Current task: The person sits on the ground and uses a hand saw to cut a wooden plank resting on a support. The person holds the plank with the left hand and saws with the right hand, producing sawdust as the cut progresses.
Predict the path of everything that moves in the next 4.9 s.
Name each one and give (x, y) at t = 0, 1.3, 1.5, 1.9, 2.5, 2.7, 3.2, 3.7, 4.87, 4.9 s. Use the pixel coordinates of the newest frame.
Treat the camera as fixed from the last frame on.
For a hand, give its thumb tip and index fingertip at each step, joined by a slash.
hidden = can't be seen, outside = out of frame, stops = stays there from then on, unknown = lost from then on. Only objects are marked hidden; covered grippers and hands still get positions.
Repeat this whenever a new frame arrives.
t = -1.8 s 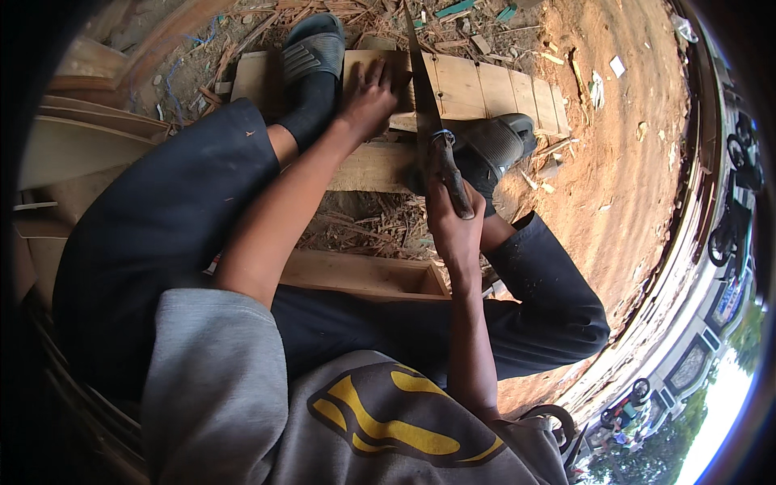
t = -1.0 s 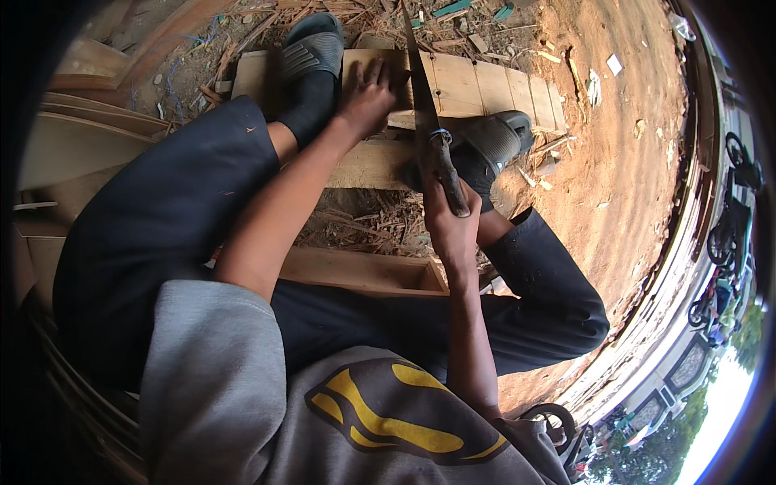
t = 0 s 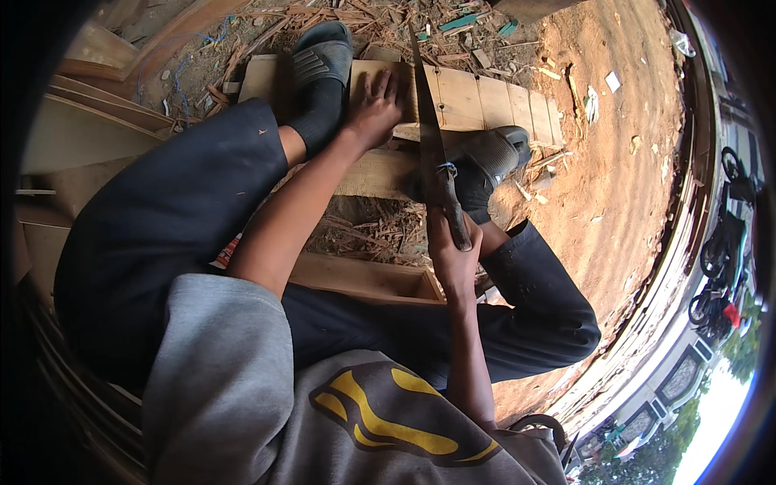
hand saw: (433, 145) (428, 128) (432, 143) (425, 136) (429, 129) (434, 138) (432, 142) (439, 141) (436, 130) (435, 129)
left hand: (383, 121)/(386, 103) (385, 122)/(391, 102) (382, 120)/(385, 103) (385, 125)/(391, 100) (385, 122)/(385, 107) (381, 123)/(386, 106) (384, 118)/(388, 104) (386, 118)/(395, 96) (375, 116)/(397, 83) (376, 117)/(398, 82)
right hand: (436, 207)/(433, 218) (429, 193)/(429, 205) (432, 210)/(432, 220) (410, 221)/(419, 220) (430, 189)/(428, 207) (432, 202)/(430, 216) (431, 209)/(427, 218) (441, 201)/(435, 213) (440, 192)/(438, 207) (441, 192)/(439, 206)

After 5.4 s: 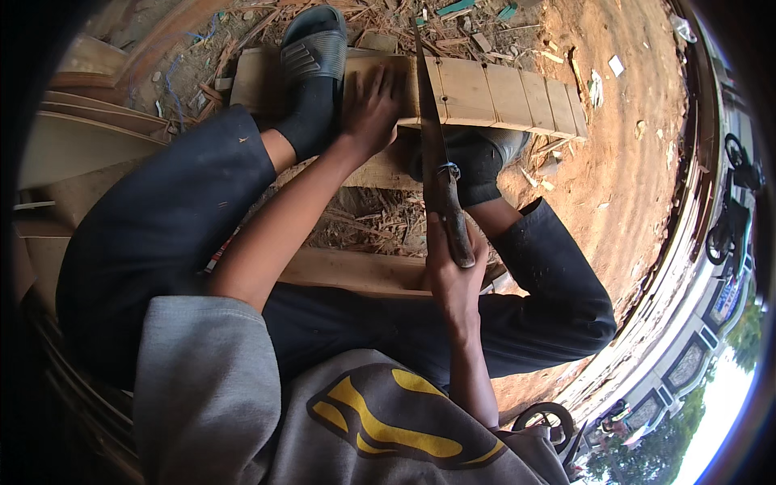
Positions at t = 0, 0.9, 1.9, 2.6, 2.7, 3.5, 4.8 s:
hand saw: (434, 145) (427, 121) (434, 154) (435, 168) (429, 168) (429, 158) (427, 160)
right hand: (435, 222)/(430, 232) (436, 192)/(432, 201) (442, 230)/(436, 234) (436, 237)/(434, 248) (433, 239)/(432, 249) (431, 225)/(430, 239) (432, 235)/(430, 246)

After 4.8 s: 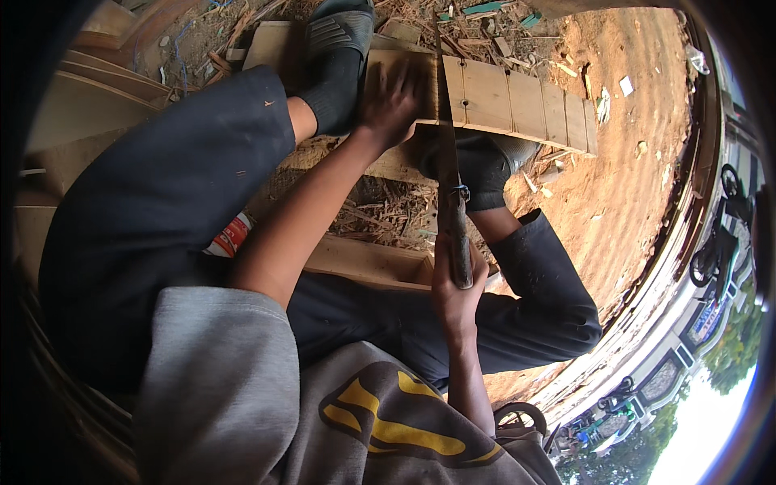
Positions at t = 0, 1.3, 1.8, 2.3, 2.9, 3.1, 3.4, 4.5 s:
hand saw: (447, 158) (449, 145) (451, 144) (448, 122) (448, 119) (450, 146) (451, 146) (456, 109)
left hand: (408, 115)/(421, 71) (401, 118)/(408, 74) (399, 119)/(410, 72) (403, 117)/(410, 67) (405, 117)/(409, 75) (398, 121)/(403, 77) (399, 120)/(404, 77) (407, 115)/(410, 79)
right hand: (444, 232)/(441, 243) (446, 212)/(442, 222) (444, 215)/(441, 224) (445, 188)/(441, 197) (445, 191)/(441, 202) (448, 217)/(443, 226) (447, 215)/(441, 222) (449, 180)/(444, 190)

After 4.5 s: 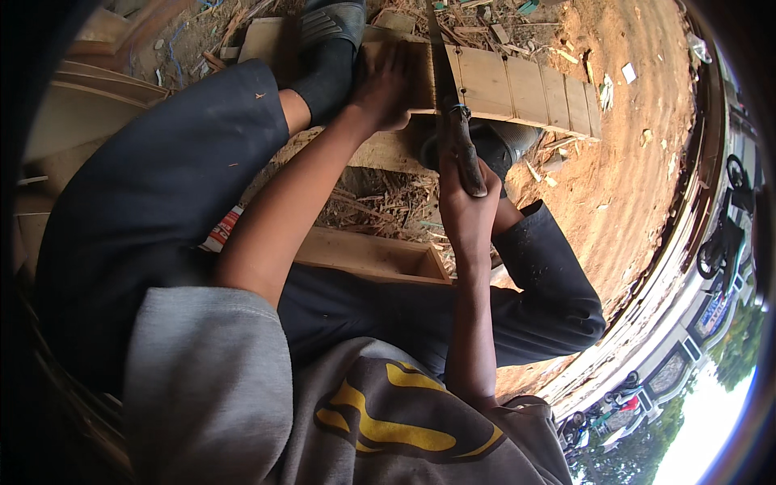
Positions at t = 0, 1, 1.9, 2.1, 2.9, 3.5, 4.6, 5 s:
hand saw: (447, 95) (450, 127) (437, 121) (435, 134) (429, 110) (450, 161) (473, 223) (468, 219)
short wooden plank with cross lines: (484, 84) (471, 74) (477, 89) (474, 85) (474, 84) (483, 92) (477, 90) (475, 90)
left hand: (399, 104)/(400, 67) (395, 106)/(395, 70) (395, 114)/(408, 61) (390, 114)/(396, 75) (387, 111)/(398, 59) (392, 127)/(397, 74) (400, 122)/(403, 76) (400, 128)/(402, 79)
right hand: (443, 168)/(439, 179) (465, 205)/(458, 210) (432, 198)/(426, 210) (433, 213)/(428, 224) (426, 187)/(422, 202) (444, 247)/(439, 256) (483, 335)/(481, 341) (483, 332)/(481, 332)

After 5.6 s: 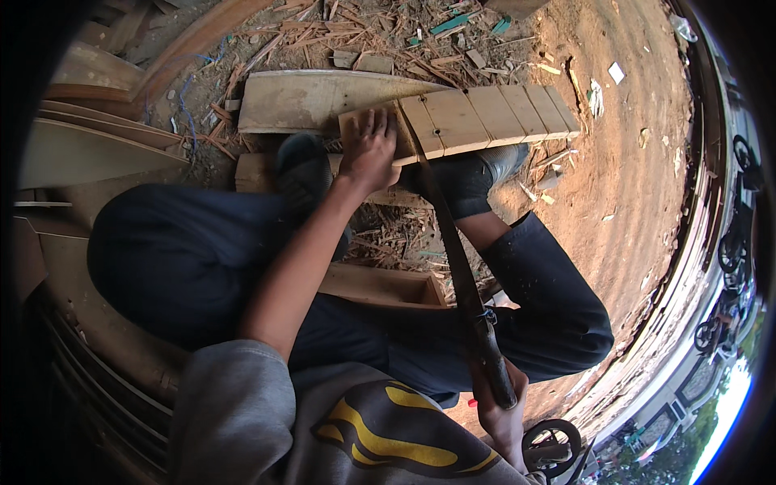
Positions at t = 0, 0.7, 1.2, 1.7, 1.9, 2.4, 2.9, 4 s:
hand saw: (458, 261) (458, 261) (455, 248) (455, 233) (441, 198) (466, 154) (430, 105) (420, 104)
left hand: (394, 164)/(390, 115) (393, 162)/(391, 114) (393, 163)/(390, 118) (395, 165)/(390, 120) (395, 163)/(392, 115) (389, 145)/(396, 100) (384, 140)/(391, 97) (386, 92)/(388, 74)
right hand: (475, 367)/(474, 369) (474, 367)/(474, 369) (472, 343)/(471, 342) (474, 325)/(474, 327) (451, 282)/(453, 288) (465, 241)/(461, 248) (433, 173)/(428, 186) (419, 158)/(420, 171)

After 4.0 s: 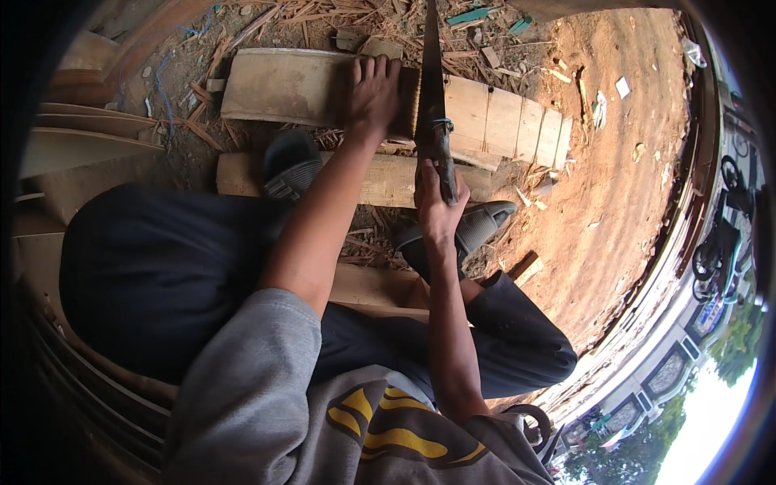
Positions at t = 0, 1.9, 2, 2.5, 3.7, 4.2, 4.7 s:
hand saw: (432, 104) (426, 118) (425, 126) (421, 145) (422, 157) (423, 129) (426, 139)
right hand: (426, 164)/(425, 177) (415, 187)/(413, 197) (418, 198)/(415, 206) (415, 213)/(413, 215) (409, 228)/(409, 231) (409, 197)/(407, 200) (414, 213)/(411, 214)

